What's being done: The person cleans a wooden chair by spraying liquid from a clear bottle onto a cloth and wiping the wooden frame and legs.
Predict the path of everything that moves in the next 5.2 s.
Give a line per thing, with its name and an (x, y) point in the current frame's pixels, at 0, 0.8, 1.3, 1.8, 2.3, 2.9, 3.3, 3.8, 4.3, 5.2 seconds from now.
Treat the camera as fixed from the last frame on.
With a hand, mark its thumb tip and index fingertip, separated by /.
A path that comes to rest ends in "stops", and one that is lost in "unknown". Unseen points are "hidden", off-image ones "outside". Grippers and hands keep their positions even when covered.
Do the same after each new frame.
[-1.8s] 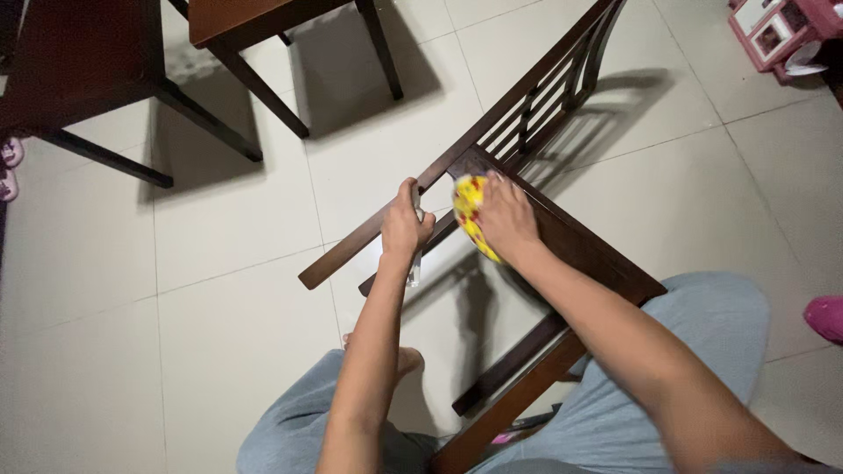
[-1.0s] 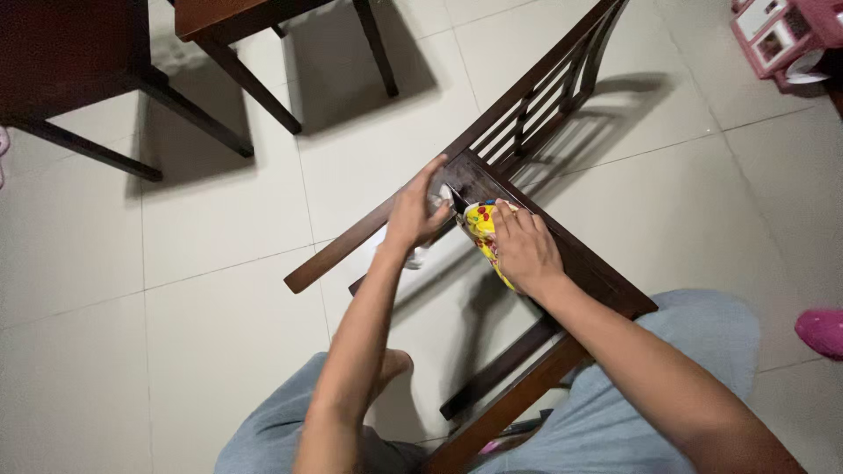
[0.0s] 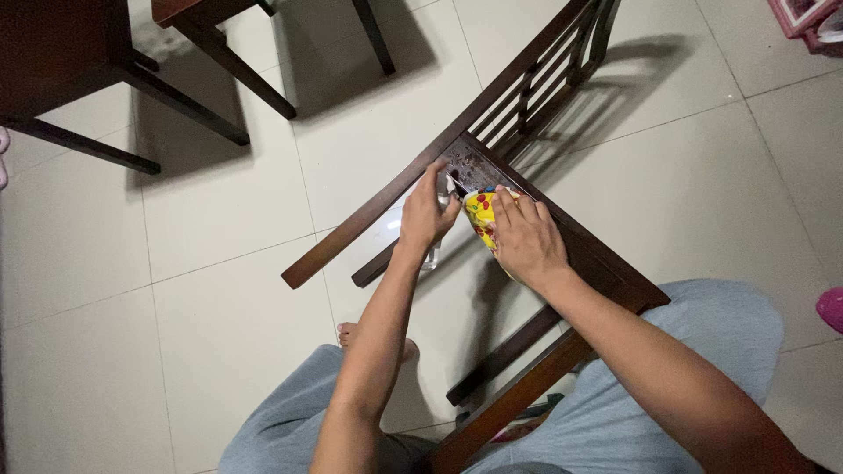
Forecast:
clear spray bottle: (436, 224) (408, 186) (356, 178) (375, 171) (375, 172) (380, 178) stops
yellow patterned cloth: (489, 224) (493, 222) (487, 223) (458, 190) (452, 184) (448, 181) (451, 193) (460, 198) (467, 204) (478, 206)
left hand: (455, 197)/(445, 162) (424, 170)/(396, 132) (380, 161)/(340, 148) (404, 173)/(393, 172) (404, 173)/(392, 175) (404, 177)/(394, 179) (402, 180)/(391, 183) stops
right hand: (498, 234)/(499, 196) (498, 230)/(489, 198) (489, 228)/(491, 196) (460, 185)/(463, 151) (457, 171)/(460, 137) (451, 169)/(452, 138) (460, 179)/(463, 144) (472, 180)/(482, 147) (475, 189)/(480, 154) (481, 199)/(480, 161)

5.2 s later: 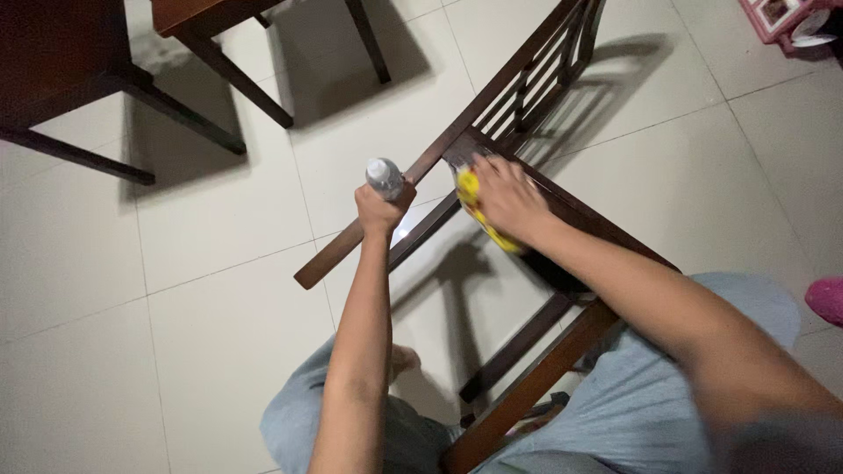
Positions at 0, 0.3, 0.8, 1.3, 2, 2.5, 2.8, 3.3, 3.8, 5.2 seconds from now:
yellow patterned cloth: (481, 207) (471, 197) (502, 225) (471, 197) (481, 200) (462, 182) (468, 192) (470, 189) (506, 224) (514, 227)
right hand: (484, 200)/(481, 164) (475, 187)/(478, 155) (509, 216)/(516, 177) (474, 171)/(487, 143) (485, 194)/(474, 176) (467, 160)/(473, 147) (479, 177)/(486, 164) (484, 174)/(487, 147) (514, 211)/(520, 174) (514, 225)/(535, 198)

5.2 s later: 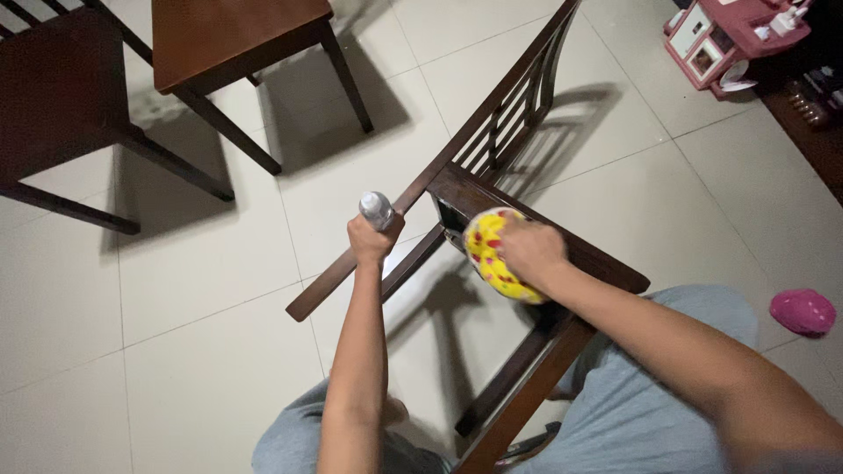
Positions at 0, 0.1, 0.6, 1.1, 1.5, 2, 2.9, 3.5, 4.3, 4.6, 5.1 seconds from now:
dark wooden slat-back chair: (469, 198) (470, 199) (470, 199) (476, 196) (476, 192) (466, 174) (461, 154) (474, 180) (479, 189) (495, 200) (494, 230)
clear spray bottle: (378, 212) (378, 213) (380, 215) (379, 204) (378, 187) (378, 196) (387, 202) (463, 246) (442, 221) (458, 234) (461, 278)
yellow patterned cloth: (499, 253) (479, 239) (478, 235) (535, 264) (535, 254) (543, 191) (553, 123) (553, 143) (531, 286) (562, 289) (593, 301)
left hand: (401, 212)/(388, 218) (401, 214)/(389, 220) (401, 214)/(392, 220) (405, 209)/(392, 212) (404, 206)/(394, 211) (404, 212)/(391, 220) (420, 212)/(417, 226) (497, 247)/(489, 260) (414, 245)/(411, 220) (430, 248)/(426, 219) (431, 295)/(430, 265)
right hand: (500, 251)/(517, 225) (481, 231)/(488, 215) (474, 231)/(482, 198) (530, 271)/(546, 222) (537, 265)/(538, 216) (544, 216)/(529, 170) (545, 146)/(521, 111) (547, 139)/(533, 132) (512, 301)/(527, 259) (552, 295)/(554, 261) (581, 308)/(570, 273)

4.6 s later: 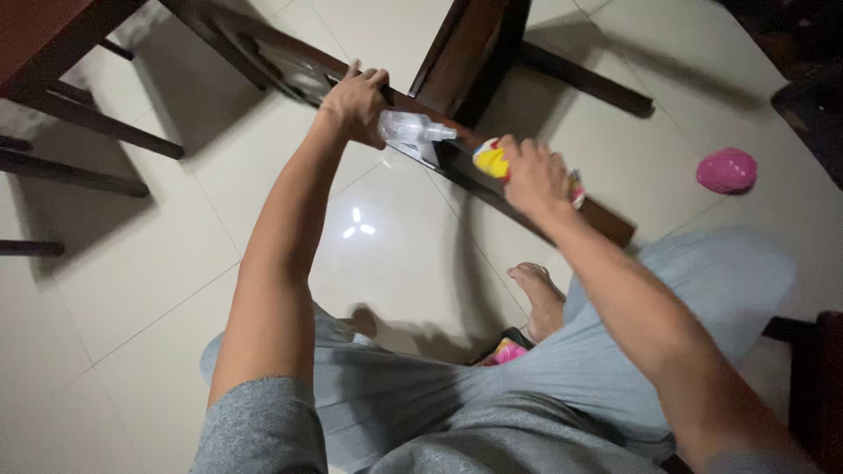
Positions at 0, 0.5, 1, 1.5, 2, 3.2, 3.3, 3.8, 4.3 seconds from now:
dark wooden slat-back chair: (441, 86) (444, 119) (418, 145) (389, 177) (379, 177) (327, 217) stops
clear spray bottle: (410, 130) (419, 176) (408, 207) (398, 236) (434, 202) (482, 223) (488, 223) (480, 219) (489, 214)
yellow patterned cloth: (520, 169) (551, 174) (548, 159) (519, 155) (517, 175) (583, 156) stops
left hand: (382, 150)/(373, 120) (389, 197)/(385, 168) (369, 236)/(365, 222) (379, 271)/(362, 251) (454, 244)/(439, 197) (482, 199)/(472, 146) (491, 202)/(471, 152) (492, 195)/(478, 152) (505, 197)/(495, 164)
right hand: (511, 177)/(509, 141) (540, 185)/(525, 149) (535, 172)/(510, 145) (508, 168)/(480, 155) (520, 162)/(488, 145) (596, 137)/(561, 124) (594, 137)/(559, 127) (605, 142)/(568, 132) (606, 143)/(568, 132)

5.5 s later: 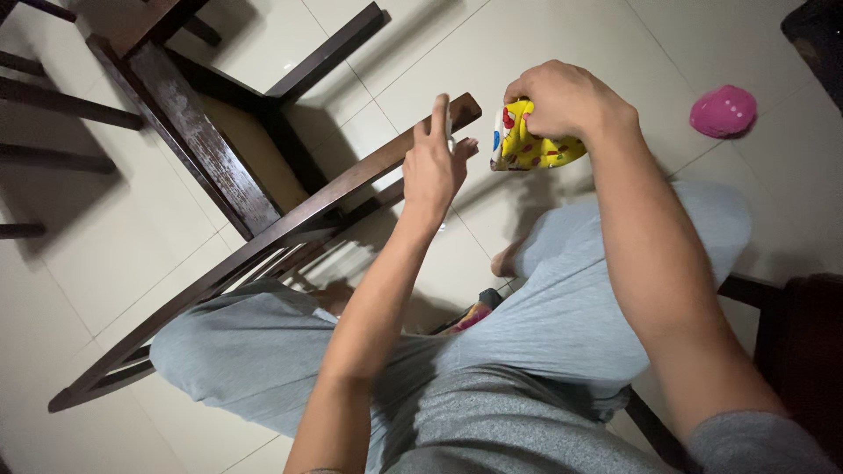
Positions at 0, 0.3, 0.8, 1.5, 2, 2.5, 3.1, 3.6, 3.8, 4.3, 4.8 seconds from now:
clear spray bottle: (445, 142) (445, 142) (435, 153) (404, 149) (355, 185) (354, 191) (354, 188) (349, 190) (349, 194) (352, 193) (362, 206)
yellow patterned cloth: (532, 140) (538, 141) (539, 141) (530, 114) (483, 136) (483, 151) (473, 153) (487, 139) (459, 155) (488, 145) (492, 155)
left hand: (476, 143)/(441, 95) (475, 143)/(437, 96) (459, 137)/(427, 91) (428, 150)/(396, 92) (373, 165)/(335, 142) (362, 155)/(329, 134) (361, 153)/(324, 134) (356, 159)/(321, 138) (354, 160)/(319, 139) (362, 164)/(325, 138) (372, 175)/(335, 134)
right hand: (549, 119)/(507, 100) (553, 121)/(513, 102) (556, 124)/(515, 101) (539, 86)/(518, 87) (458, 98)/(467, 90) (474, 98)/(482, 90) (462, 114)/(465, 109) (463, 98)/(468, 92) (447, 118)/(454, 112) (466, 116)/(467, 100) (473, 119)/(479, 110)

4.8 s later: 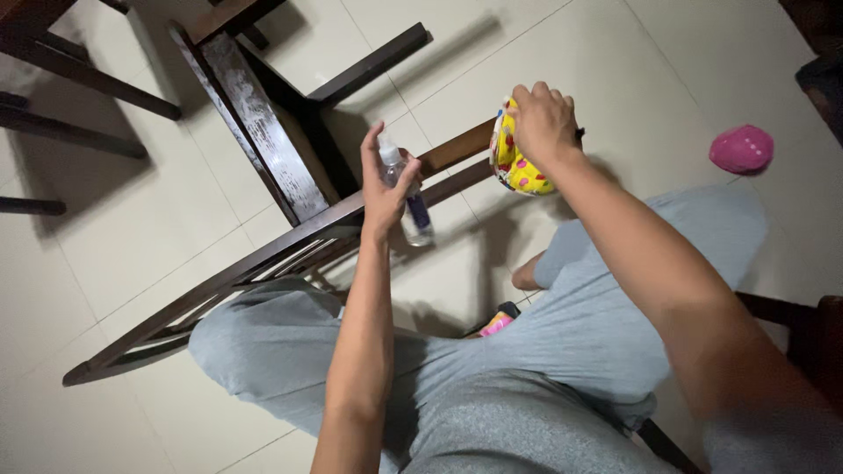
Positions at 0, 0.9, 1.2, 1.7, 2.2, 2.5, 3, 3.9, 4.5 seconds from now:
dark wooden slat-back chair: (300, 191) (299, 184) (300, 182) (306, 182) (316, 184) (318, 185) (318, 181) (332, 172) (329, 177)
clear spray bottle: (407, 195) (425, 192) (433, 190) (437, 195) (465, 186) (462, 189) (455, 191) (403, 189) (398, 203)
yellow patterned cloth: (529, 147) (529, 144) (525, 144) (538, 148) (538, 142) (541, 141) (540, 141) (498, 148) (539, 133)
left hand: (419, 163)/(382, 125) (435, 167)/(432, 166) (448, 162)/(427, 129) (456, 154)/(442, 129) (489, 154)/(471, 116) (480, 156)/(458, 121) (470, 150)/(448, 126) (413, 157)/(379, 131) (403, 169)/(371, 150)
right hand: (511, 113)/(517, 105) (513, 106)/(518, 97) (511, 104)/(520, 94) (516, 109)/(522, 101) (521, 101)/(529, 94) (521, 101)/(529, 93) (525, 100)/(531, 91) (480, 149)/(481, 140) (526, 99)/(530, 86)

